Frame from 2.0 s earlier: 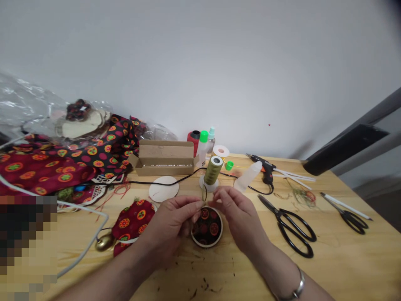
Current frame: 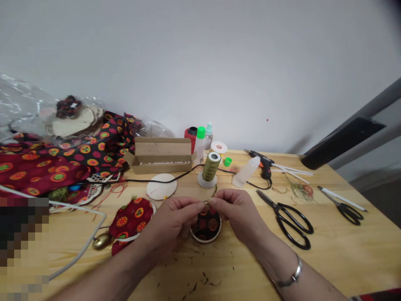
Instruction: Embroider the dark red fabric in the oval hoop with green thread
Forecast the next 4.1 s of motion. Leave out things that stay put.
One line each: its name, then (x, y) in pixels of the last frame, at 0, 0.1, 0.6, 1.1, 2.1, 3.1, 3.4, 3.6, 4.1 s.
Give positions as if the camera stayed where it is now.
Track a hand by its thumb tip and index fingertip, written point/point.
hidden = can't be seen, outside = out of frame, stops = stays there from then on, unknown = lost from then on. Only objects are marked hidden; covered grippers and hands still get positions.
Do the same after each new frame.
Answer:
left hand: (206, 203)/(206, 212) (203, 199)/(201, 217) (210, 210)/(211, 212) (207, 206)/(211, 208) (205, 215)/(202, 222) (209, 206)/(211, 218) (210, 210)/(211, 218) (209, 209)/(211, 215) (207, 203)/(210, 211)

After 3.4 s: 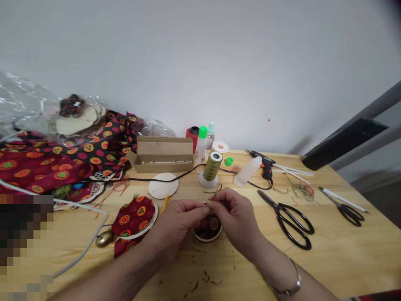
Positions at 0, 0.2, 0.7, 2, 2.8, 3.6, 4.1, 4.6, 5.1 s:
left hand: (212, 208)/(213, 217) (211, 208)/(213, 214) (209, 202)/(212, 209) (204, 203)/(208, 203) (211, 224)/(218, 229) (201, 197)/(205, 187) (214, 209)/(218, 208) (207, 204)/(211, 209) (206, 206)/(208, 211)
right hand: (211, 203)/(212, 206) (209, 202)/(212, 206) (208, 199)/(209, 210) (214, 196)/(215, 201) (212, 195)/(215, 203) (209, 200)/(213, 206) (208, 201)/(213, 207) (213, 194)/(218, 202) (213, 193)/(218, 200)

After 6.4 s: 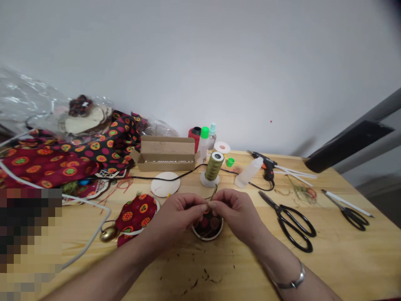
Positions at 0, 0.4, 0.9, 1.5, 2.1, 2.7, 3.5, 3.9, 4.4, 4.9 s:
olive green thread strands: (211, 199) (210, 202) (209, 201) (209, 200) (207, 197) (202, 194) (209, 196) stops
left hand: (209, 207)/(210, 214) (211, 207)/(211, 218) (212, 211)/(209, 222) (212, 209)/(210, 220) (207, 199)/(206, 206) (201, 193)/(199, 199) (211, 205)/(215, 209) (211, 206)/(214, 210) stops
right hand: (209, 203)/(213, 208) (209, 204)/(214, 207) (207, 207)/(214, 208) (208, 205)/(213, 207) (216, 199)/(212, 205) (204, 230)/(201, 240) (209, 198)/(202, 200) (209, 198)/(215, 207) (211, 198)/(216, 208) (209, 201)/(213, 208)

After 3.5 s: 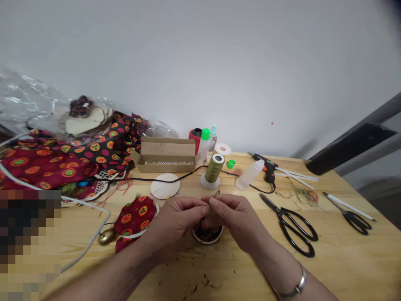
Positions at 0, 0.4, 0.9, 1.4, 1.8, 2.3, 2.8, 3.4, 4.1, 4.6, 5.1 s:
left hand: (212, 209)/(216, 213) (211, 209)/(215, 213) (211, 209)/(214, 215) (211, 207)/(213, 214) (211, 207)/(211, 214) (209, 204)/(211, 215) (212, 208)/(211, 206) (206, 203)/(208, 210) (210, 206)/(212, 217) (208, 203)/(210, 218) (214, 221)/(219, 230)
right hand: (210, 201)/(202, 203) (210, 201)/(216, 210) (212, 201)/(217, 211) (210, 204)/(213, 211) (209, 206)/(214, 210) (213, 201)/(215, 208) stops

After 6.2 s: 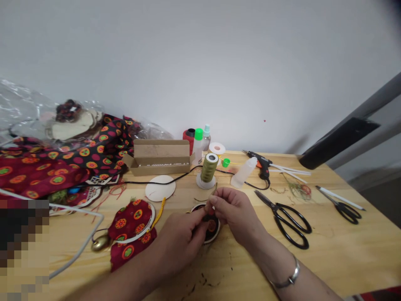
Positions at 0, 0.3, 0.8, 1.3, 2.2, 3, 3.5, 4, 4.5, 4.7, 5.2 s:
olive green thread strands: (209, 200) (210, 200) (217, 199) (208, 199) (207, 201) (215, 196) (217, 193) (207, 202) stops
left hand: (208, 222)/(212, 229) (207, 222)/(213, 230) (192, 202)/(191, 224) (198, 197)/(205, 189) (208, 215)/(212, 204) (204, 217)/(203, 234) (174, 195)/(186, 178) (201, 200)/(207, 193) (205, 212)/(211, 212) (204, 213)/(211, 216) (206, 211)/(208, 224)
right hand: (209, 197)/(214, 205) (208, 198)/(214, 204) (215, 190)/(221, 199) (208, 200)/(211, 208) (205, 204)/(210, 208) (216, 192)/(220, 198) (219, 193)/(224, 200) (206, 206)/(210, 212) stops

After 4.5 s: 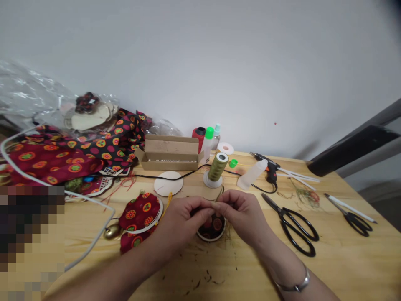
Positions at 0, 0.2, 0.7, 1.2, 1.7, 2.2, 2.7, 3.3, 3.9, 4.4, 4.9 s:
olive green thread strands: (215, 201) (215, 202) (215, 202) (213, 198) (210, 197) (207, 193) (213, 195) (212, 199) stops
left hand: (213, 210)/(219, 211) (213, 210)/(220, 214) (215, 209)/(216, 222) (213, 204)/(210, 218) (210, 199)/(211, 212) (207, 193)/(203, 202) (213, 204)/(212, 218) (214, 207)/(214, 218) (215, 206)/(211, 223) (215, 205)/(213, 214) (215, 205)/(215, 214)
right hand: (212, 204)/(218, 210) (212, 203)/(218, 209) (213, 203)/(219, 209) (216, 200)/(214, 210) (217, 203)/(216, 213) (201, 261)/(204, 259) (215, 195)/(210, 201) (212, 202)/(210, 204) (215, 201)/(217, 208) (215, 201)/(214, 205) (214, 203)/(216, 208)

